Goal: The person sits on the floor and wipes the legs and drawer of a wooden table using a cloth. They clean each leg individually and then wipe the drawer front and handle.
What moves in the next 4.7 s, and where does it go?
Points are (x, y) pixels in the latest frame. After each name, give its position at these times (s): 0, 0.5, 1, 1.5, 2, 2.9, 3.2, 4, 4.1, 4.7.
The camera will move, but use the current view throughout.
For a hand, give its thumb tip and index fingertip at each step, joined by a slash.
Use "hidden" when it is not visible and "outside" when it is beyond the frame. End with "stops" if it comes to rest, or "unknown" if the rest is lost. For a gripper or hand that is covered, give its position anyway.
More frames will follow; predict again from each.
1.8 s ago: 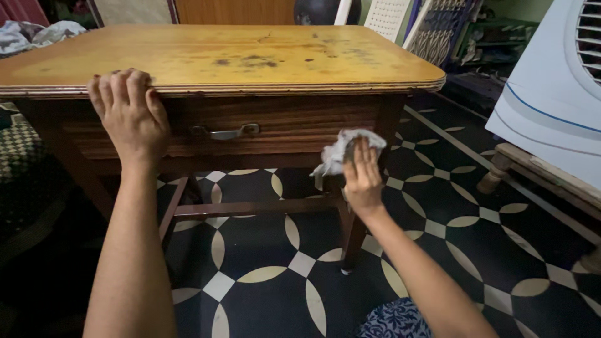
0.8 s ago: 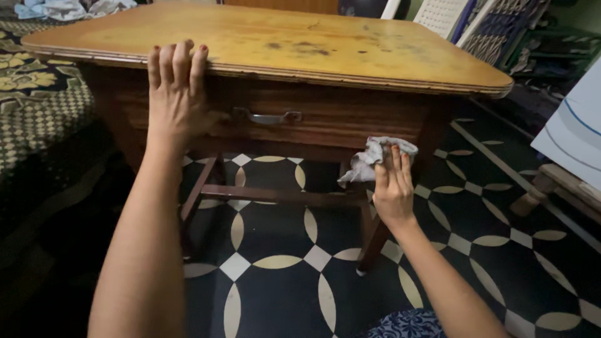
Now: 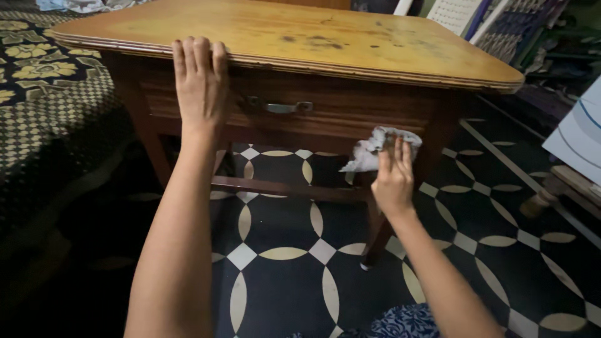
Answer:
light grey cloth: (381, 148) (301, 139) (350, 153) (327, 107) (251, 108) (318, 108) (334, 111) (432, 135) (426, 145) (332, 144)
left hand: (214, 70)/(212, 47) (214, 71)/(212, 48) (215, 76)/(216, 47) (217, 72)/(218, 48) (221, 68)/(216, 52) (205, 73)/(208, 54) (208, 71)/(211, 58) (206, 72)/(210, 57) (205, 69)/(211, 54) (142, 57)/(159, 35)
right hand: (392, 165)/(383, 145) (303, 150)/(292, 141) (350, 158)/(345, 153) (344, 120)/(329, 100) (270, 107)/(251, 86) (316, 119)/(304, 101) (342, 114)/(324, 99) (424, 153)/(430, 126) (417, 163)/(422, 137) (328, 158)/(317, 143)

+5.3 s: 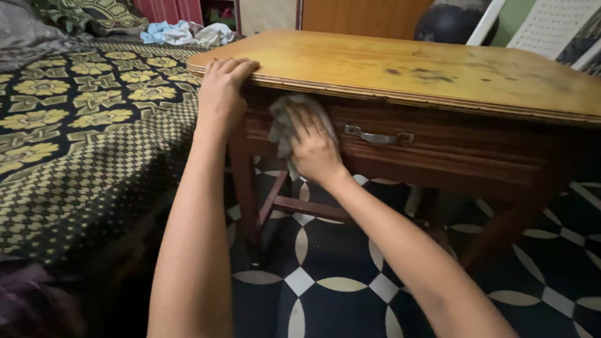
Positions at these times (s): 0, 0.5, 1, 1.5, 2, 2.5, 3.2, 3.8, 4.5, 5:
light grey cloth: (297, 124) (256, 133) (270, 143) (310, 122) (393, 136) (349, 134) (388, 163) (528, 176) (481, 259) (491, 238)
left hand: (233, 88)/(254, 65) (237, 94)/(254, 68) (237, 91)/(254, 67) (239, 94)/(253, 67) (237, 97)/(250, 70) (238, 95)/(250, 71) (233, 99)/(247, 78) (237, 113)/(248, 92) (408, 124)/(429, 101) (410, 123)/(435, 99)
right hand: (294, 148)/(288, 132) (240, 145)/(233, 133) (271, 154)/(257, 149) (304, 125)/(301, 117) (399, 144)/(385, 129) (347, 141)/(333, 127) (384, 178)/(374, 171) (525, 194)/(520, 164) (472, 276)/(471, 251) (488, 245)/(524, 228)

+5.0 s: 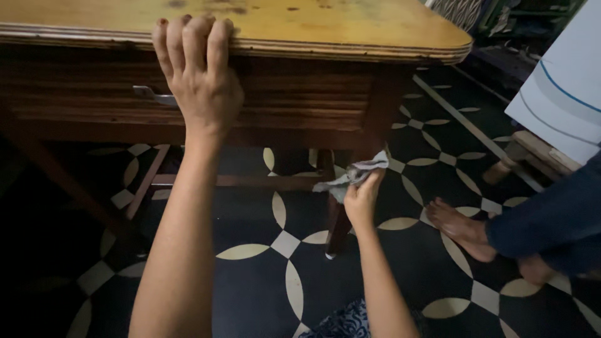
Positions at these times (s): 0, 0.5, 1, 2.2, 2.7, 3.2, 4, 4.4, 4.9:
light grey cloth: (355, 175) (351, 199) (350, 223) (378, 195) (378, 194) (362, 194) (349, 207) (364, 160) (361, 165)
left hand: (211, 52)/(224, 14) (225, 58)/(233, 60) (223, 65)/(233, 61) (228, 65)/(239, 64) (230, 62)/(238, 59) (220, 64)/(228, 49) (222, 61)/(226, 43) (228, 69)/(220, 10) (214, 62)/(219, 31)
right hand: (354, 182)/(380, 161) (344, 206)/(371, 191) (357, 226)/(359, 220) (412, 199)/(385, 179) (380, 184)/(387, 170) (354, 191)/(377, 179) (343, 202)/(367, 191) (352, 159)/(393, 148) (344, 161)/(388, 156)

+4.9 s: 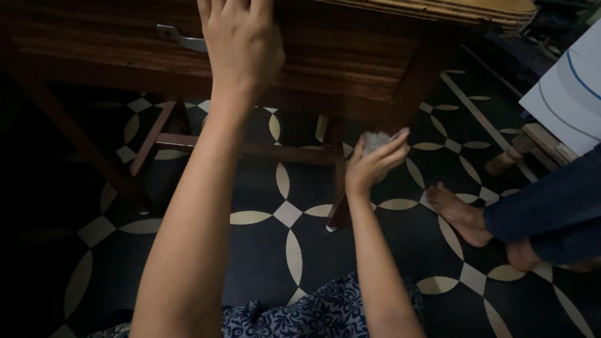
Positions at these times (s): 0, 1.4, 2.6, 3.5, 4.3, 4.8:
light grey cloth: (377, 143) (376, 178) (377, 191) (367, 196) (380, 181) (351, 204)
left hand: (254, 17)/outside (274, 41)/(279, 7) (397, 153)/(385, 126) (397, 153)/(384, 130) stops
right hand: (361, 138)/(406, 135) (359, 174)/(395, 160) (378, 181)/(377, 171) (374, 188)/(372, 178) (382, 181)/(378, 170) (369, 191)/(363, 183)

